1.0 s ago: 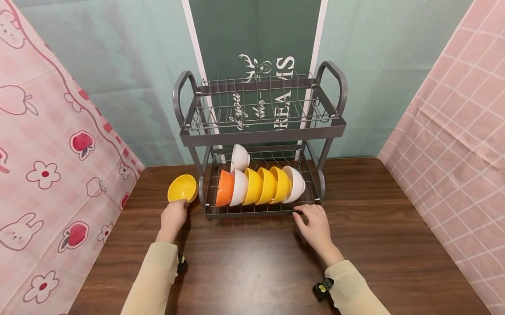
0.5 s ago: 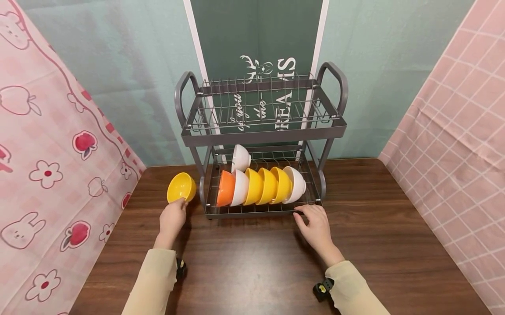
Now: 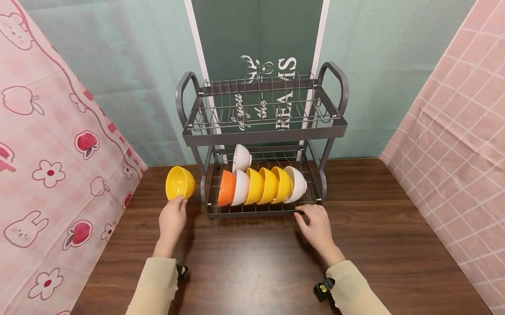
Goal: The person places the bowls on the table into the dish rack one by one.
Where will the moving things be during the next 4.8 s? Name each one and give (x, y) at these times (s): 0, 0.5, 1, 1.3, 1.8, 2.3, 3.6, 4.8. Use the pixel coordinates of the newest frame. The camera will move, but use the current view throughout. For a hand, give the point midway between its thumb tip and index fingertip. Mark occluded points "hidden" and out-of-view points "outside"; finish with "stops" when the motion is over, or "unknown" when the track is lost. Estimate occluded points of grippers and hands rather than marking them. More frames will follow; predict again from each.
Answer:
yellow bowl: (180, 184) (181, 184) (186, 184) (194, 184) (218, 184) (246, 188) (273, 201) (309, 180)
left hand: (187, 207) (189, 207) (196, 206) (203, 206) (226, 208) (254, 212) (282, 225) (268, 216)
right hand: (301, 213) (301, 213) (301, 213) (301, 213) (303, 209) (297, 202) (290, 202) (318, 188)

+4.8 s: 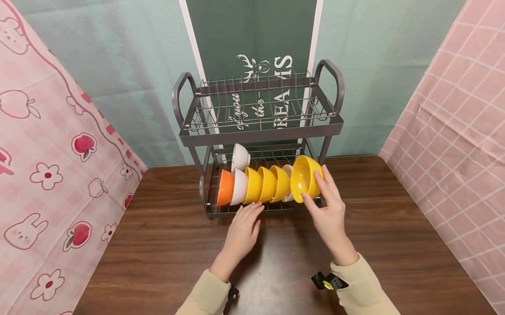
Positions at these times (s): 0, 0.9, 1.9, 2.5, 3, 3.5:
right hand: (315, 186) (307, 181) (305, 180) (305, 177) (306, 177) (313, 181)

